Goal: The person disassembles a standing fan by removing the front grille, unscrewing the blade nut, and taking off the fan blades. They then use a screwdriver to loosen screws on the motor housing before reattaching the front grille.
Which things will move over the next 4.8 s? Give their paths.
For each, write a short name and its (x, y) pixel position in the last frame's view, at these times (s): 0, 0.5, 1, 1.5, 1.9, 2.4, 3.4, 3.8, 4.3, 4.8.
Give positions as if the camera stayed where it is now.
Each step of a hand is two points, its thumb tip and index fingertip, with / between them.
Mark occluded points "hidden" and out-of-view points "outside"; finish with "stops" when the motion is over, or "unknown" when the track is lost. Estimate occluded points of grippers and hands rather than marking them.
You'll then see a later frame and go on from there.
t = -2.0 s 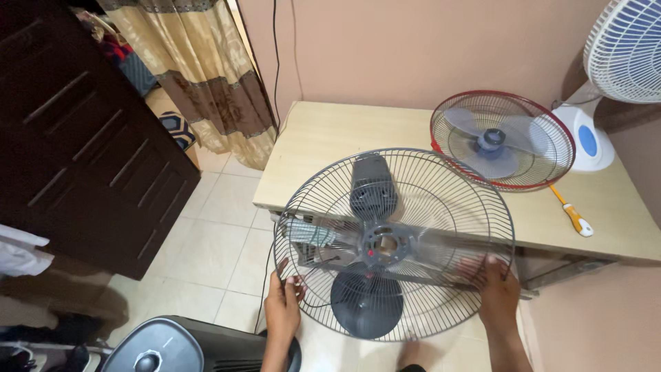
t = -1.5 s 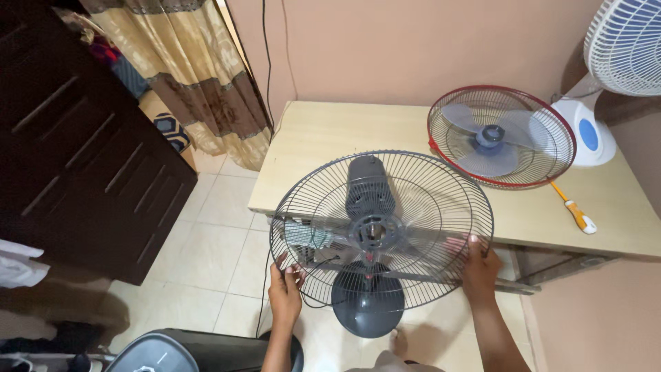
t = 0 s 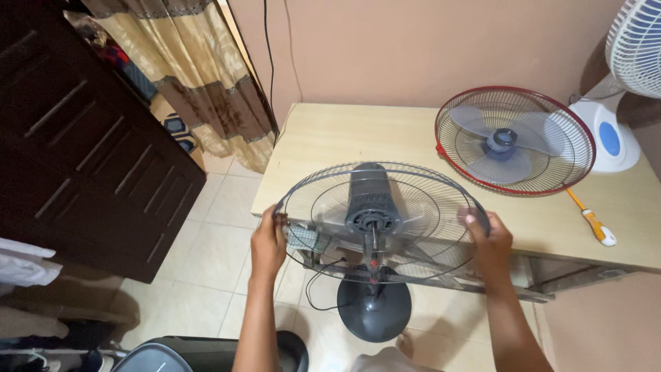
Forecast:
left hand: (277, 221)/(278, 207) (293, 208)/(270, 185) (340, 266)/(330, 261) (328, 267)/(328, 261) (297, 255)/(301, 250) (284, 231)/(282, 229) (313, 260)/(313, 253) (314, 262)/(314, 255) (307, 258)/(307, 252) (304, 257)/(306, 252)
right hand: (469, 218)/(468, 213) (472, 222)/(469, 225) (453, 240)/(446, 242) (436, 248)/(433, 248) (472, 202)/(476, 196) (471, 212)/(468, 212) (452, 244)/(444, 239) (455, 243)/(446, 239) (450, 250)/(443, 246) (463, 238)/(453, 235)

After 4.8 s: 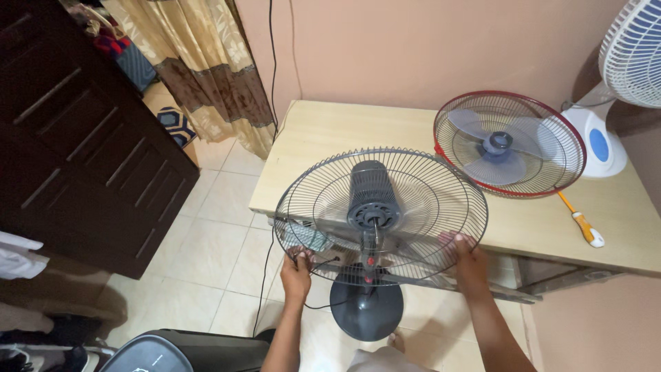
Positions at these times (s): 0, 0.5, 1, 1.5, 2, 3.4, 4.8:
dark grey wire fan grille: (377, 217) (376, 217) (379, 217) (374, 215) (375, 216) (365, 218) (349, 242)
black plastic locking ring nut: (500, 139) (500, 139) (500, 139) (500, 139) (500, 139) (500, 139) (575, 129)
left hand: (301, 253)/(303, 248) (295, 247)/(296, 243) (289, 234)/(289, 229) (292, 242)/(292, 237) (346, 249)/(323, 229) (372, 232)/(364, 214) (367, 254)/(349, 239)
right hand: (459, 237)/(449, 234) (452, 244)/(446, 239) (439, 254)/(434, 251) (444, 241)/(438, 244) (445, 243)/(439, 240) (513, 211)/(517, 215) (604, 134)/(557, 121)

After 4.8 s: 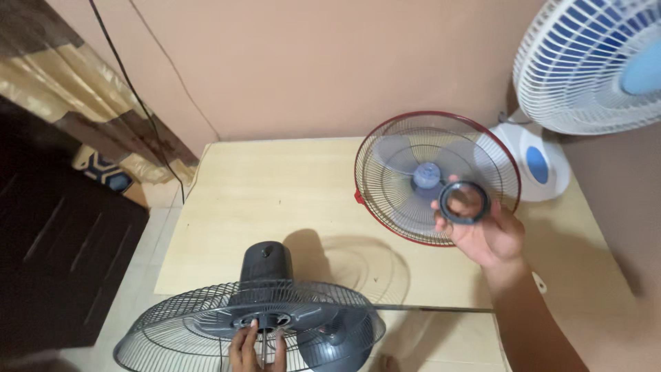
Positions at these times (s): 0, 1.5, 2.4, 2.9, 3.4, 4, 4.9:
dark grey wire fan grille: (256, 325) (288, 305) (283, 308) (286, 305) (290, 300) (288, 303) (281, 309)
black plastic locking ring nut: (464, 203) (274, 330) (284, 316) (301, 300) (284, 313) (276, 321) (287, 309)
left hand: (280, 335)/(255, 324) (244, 325)/(277, 304) (240, 329)/(270, 306) (247, 326)/(275, 306) (251, 321)/(277, 301) (252, 324)/(277, 304) (249, 331)/(269, 306)
right hand: (500, 202)/(454, 181) (269, 339)/(278, 324) (270, 320)/(301, 312) (322, 299)/(291, 312) (294, 321)/(305, 307) (284, 329)/(304, 309) (293, 318)/(307, 304)

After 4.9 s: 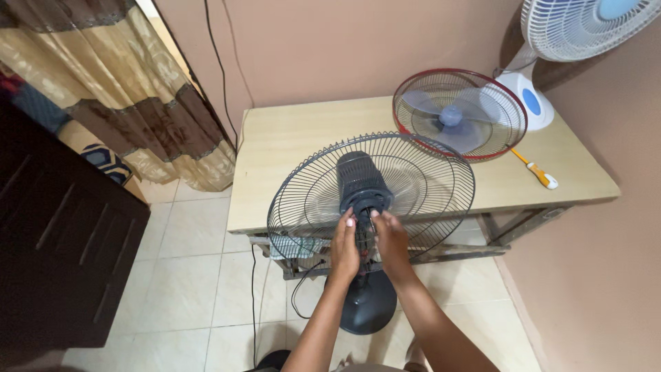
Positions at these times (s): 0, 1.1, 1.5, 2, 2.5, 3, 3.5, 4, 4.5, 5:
right hand: (375, 213)/(377, 210) (396, 213)/(384, 210) (366, 217)/(374, 203) (382, 213)/(376, 213) (377, 217)/(371, 215) (371, 215)/(378, 206) (358, 222)/(374, 205) (358, 222)/(376, 208) (366, 219)/(367, 219) (358, 212)/(380, 209)

